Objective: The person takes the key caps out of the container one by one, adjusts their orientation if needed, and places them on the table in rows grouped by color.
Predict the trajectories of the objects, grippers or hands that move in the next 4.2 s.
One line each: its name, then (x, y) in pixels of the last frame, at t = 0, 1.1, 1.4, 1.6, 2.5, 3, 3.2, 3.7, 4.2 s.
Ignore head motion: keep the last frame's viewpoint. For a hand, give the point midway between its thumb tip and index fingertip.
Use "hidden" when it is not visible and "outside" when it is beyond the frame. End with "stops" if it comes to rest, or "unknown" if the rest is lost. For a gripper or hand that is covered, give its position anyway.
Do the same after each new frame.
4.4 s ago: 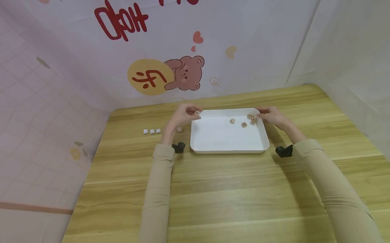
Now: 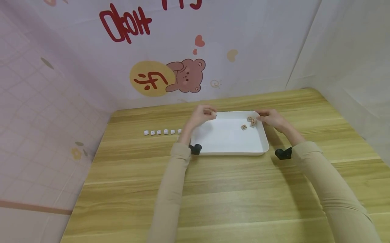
pink key cap: (215, 114) (172, 139) stops
pink key cap: (244, 127) (244, 127) (244, 127) (244, 127) (244, 127) (243, 128) (243, 128) (231, 122) (204, 120)
left hand: (217, 114) (173, 140) (173, 140) (177, 132) (247, 122) (246, 129) (246, 129) (235, 122) (207, 121)

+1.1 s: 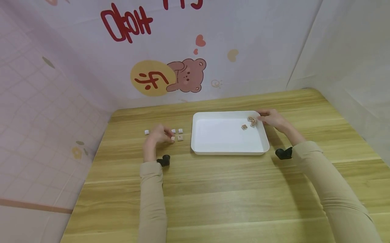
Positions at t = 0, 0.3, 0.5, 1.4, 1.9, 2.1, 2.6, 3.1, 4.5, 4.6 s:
pink key cap: (244, 127) (244, 127) (244, 127) (244, 127) (244, 128) (243, 128) (232, 121) (205, 119) (165, 139) (165, 139)
left hand: (173, 140) (173, 140) (177, 132) (248, 122) (247, 129) (246, 129) (236, 121) (207, 120) (165, 139) (166, 137)

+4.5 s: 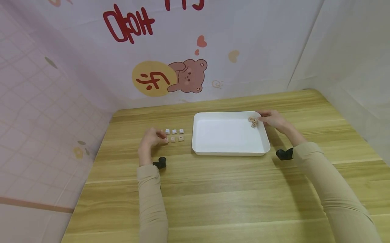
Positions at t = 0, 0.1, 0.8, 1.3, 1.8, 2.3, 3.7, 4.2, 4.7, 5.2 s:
pink key cap: (254, 125) (254, 125) (254, 125) (254, 125) (252, 127) (251, 127) (185, 118) (160, 133) (159, 139) (159, 140)
left hand: (166, 140) (167, 137) (243, 114) (255, 122) (255, 127) (255, 127) (187, 118) (161, 134) (159, 140) (163, 134)

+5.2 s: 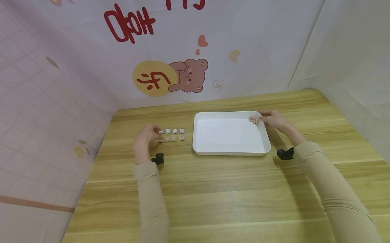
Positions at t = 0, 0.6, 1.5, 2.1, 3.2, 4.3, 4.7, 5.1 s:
pink key cap: (252, 119) (252, 119) (248, 125) (237, 113) (154, 135) (153, 139) stops
left hand: (164, 133) (245, 113) (250, 127) (239, 114) (155, 136) (203, 112) (247, 112) (258, 118)

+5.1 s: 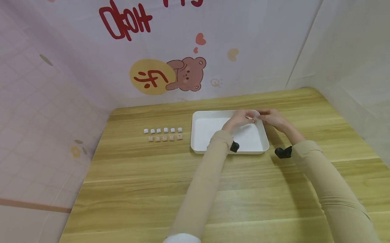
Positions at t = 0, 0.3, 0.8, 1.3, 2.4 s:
pink key cap: (254, 121) (255, 125) (254, 126) (236, 114) hidden
left hand: (256, 118) (257, 126) (256, 127) (239, 114) unknown

